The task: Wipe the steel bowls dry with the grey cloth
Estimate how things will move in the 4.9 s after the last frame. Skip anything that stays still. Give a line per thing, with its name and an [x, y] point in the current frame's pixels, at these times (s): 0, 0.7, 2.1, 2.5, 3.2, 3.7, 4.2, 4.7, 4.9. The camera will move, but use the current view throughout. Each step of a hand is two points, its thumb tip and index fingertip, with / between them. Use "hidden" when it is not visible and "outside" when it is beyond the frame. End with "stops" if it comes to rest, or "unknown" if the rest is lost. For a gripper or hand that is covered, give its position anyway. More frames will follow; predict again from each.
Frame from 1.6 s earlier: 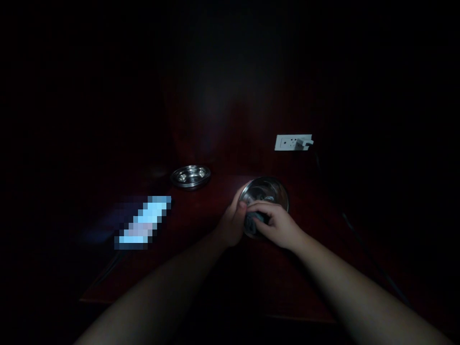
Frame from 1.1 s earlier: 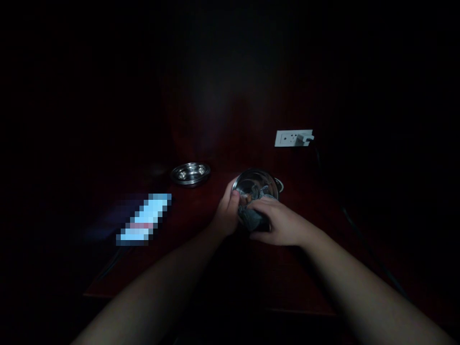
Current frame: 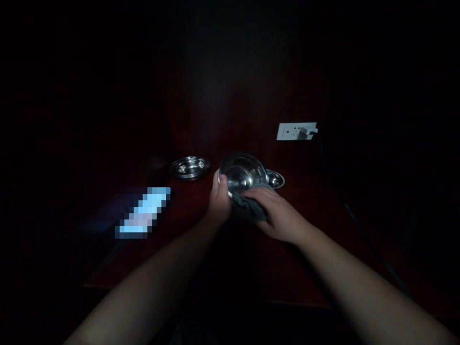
steel bowl: [243, 179] [248, 182] [248, 180] [259, 186] [252, 180] [254, 180] [255, 180] [256, 182] [254, 184]
grey cloth: [249, 206] [252, 204] [319, 164] [260, 186] [252, 201] [253, 202] [254, 201] [258, 195] [254, 202]
left hand: [221, 174]/[227, 166] [232, 180]/[233, 166] [237, 182]/[229, 166] [245, 186]/[243, 168] [241, 186]/[235, 165] [241, 185]/[235, 166] [244, 187]/[236, 166] stops
right hand: [258, 217]/[241, 197] [258, 223]/[239, 198] [322, 168]/[318, 152] [263, 205]/[251, 176] [258, 214]/[237, 196] [259, 216]/[238, 194] [262, 214]/[240, 192] [261, 212]/[243, 191] [258, 214]/[238, 199]

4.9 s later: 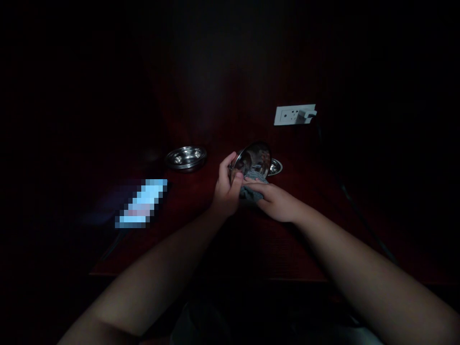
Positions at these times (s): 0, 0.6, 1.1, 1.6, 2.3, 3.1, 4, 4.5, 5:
grey cloth: [252, 189] [252, 187] [259, 184] [299, 147] [258, 183] [250, 187] [246, 189] [251, 184] [257, 175]
left hand: [241, 173]/[234, 155] [237, 174]/[239, 156] [239, 174]/[242, 158] [233, 166]/[241, 163] [241, 171]/[243, 161] [232, 168]/[234, 158] [231, 166]/[238, 160] [241, 171]/[244, 159] [254, 180]/[246, 158]
right hand: [255, 200]/[235, 186] [251, 193]/[243, 188] [260, 172]/[255, 173] [287, 166]/[289, 146] [257, 199]/[251, 180] [245, 205]/[235, 191] [247, 205]/[235, 184] [247, 199]/[239, 175] [254, 190]/[250, 169]

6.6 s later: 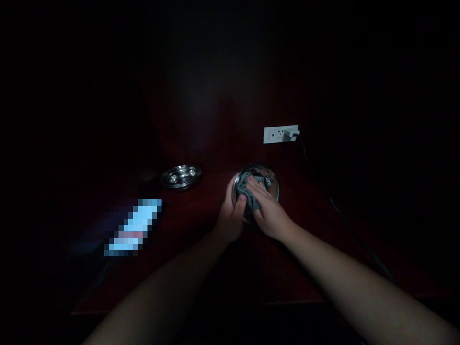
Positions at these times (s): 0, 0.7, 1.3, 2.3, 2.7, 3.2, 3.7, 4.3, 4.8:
steel bowl: [255, 193] [249, 191] [246, 187] [254, 195] [253, 196] [245, 189] [249, 193] stops
grey cloth: [251, 192] [249, 194] [248, 209] [257, 208] [258, 199] [296, 164] [252, 197] [250, 207] [247, 209]
left hand: [243, 194]/[239, 175] [239, 194]/[234, 175] [236, 193]/[229, 172] [249, 202]/[241, 176] [247, 200]/[239, 176] [233, 189]/[228, 174] [238, 192]/[236, 177] [235, 191]/[231, 177] [232, 191]/[233, 180]
right hand: [256, 209]/[242, 183] [259, 208]/[245, 191] [243, 220]/[234, 213] [250, 201]/[248, 196] [257, 189]/[256, 185] [299, 170]/[302, 157] [260, 212]/[244, 190] [256, 217]/[240, 207] [243, 207]/[245, 214]

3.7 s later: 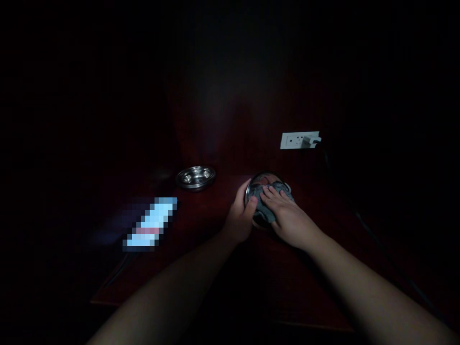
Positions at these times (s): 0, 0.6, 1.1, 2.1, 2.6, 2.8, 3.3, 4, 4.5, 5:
grey cloth: [268, 203] [266, 213] [263, 216] [273, 203] [262, 211] [261, 217] [259, 213] [273, 203] [269, 207] [276, 209]
left hand: [255, 197]/[252, 181] [252, 196]/[248, 181] [248, 195]/[249, 184] [249, 195]/[252, 187] [245, 192]/[245, 183] [242, 191]/[243, 182] [245, 192]/[253, 184] [254, 196]/[254, 184] [248, 192]/[253, 186] [255, 197]/[257, 186]
right hand: [275, 220]/[260, 195] [272, 224]/[255, 213] [260, 213]/[260, 221] [272, 221]/[261, 206] [262, 227]/[245, 215] [257, 234]/[243, 210] [256, 231]/[251, 197] [258, 211]/[263, 193] [263, 222]/[248, 209] [264, 220]/[258, 197]

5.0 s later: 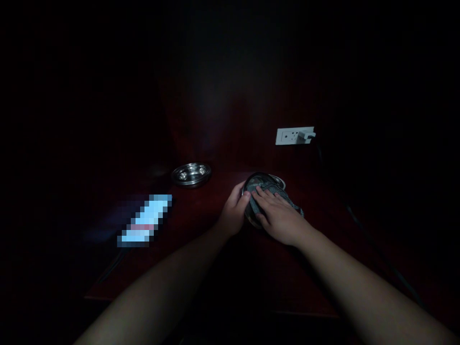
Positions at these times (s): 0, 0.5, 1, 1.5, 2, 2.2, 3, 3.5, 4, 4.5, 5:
steel bowl: [263, 199] [257, 196] [257, 196] [257, 196] [255, 194] [254, 194] [254, 193] [256, 192] stops
grey cloth: [270, 204] [256, 209] [257, 211] stops
left hand: [249, 192]/[251, 182] [244, 190]/[244, 179] [243, 189]/[244, 179] [243, 189]/[244, 179] [239, 187]/[241, 178] [236, 187]/[239, 178] [238, 190]/[238, 178] [247, 201]/[245, 180] [252, 207]/[249, 180] [253, 207]/[247, 180] [246, 195]/[242, 181]
right hand: [258, 215]/[252, 193] [258, 214]/[248, 204] [256, 217]/[244, 207] [256, 218]/[243, 210] [258, 212]/[245, 207] [256, 214]/[244, 208] [254, 222]/[243, 210] [255, 221]/[243, 210] [259, 208]/[251, 197] [259, 205]/[255, 194] [254, 223]/[243, 211]

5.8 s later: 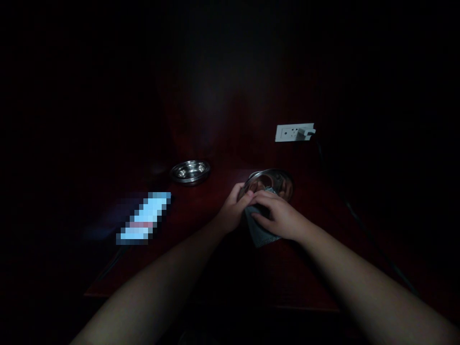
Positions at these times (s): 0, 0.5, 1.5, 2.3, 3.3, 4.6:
left hand: [252, 191]/[255, 186] [249, 190]/[253, 184] [240, 188]/[251, 183] [246, 191]/[254, 184] [253, 204]/[249, 186] [253, 199]/[251, 182]
right hand: [255, 215]/[247, 209] [257, 210]/[253, 207] [258, 214]/[247, 206] [254, 214]/[242, 199] [261, 203]/[249, 192] [259, 206]/[249, 201]

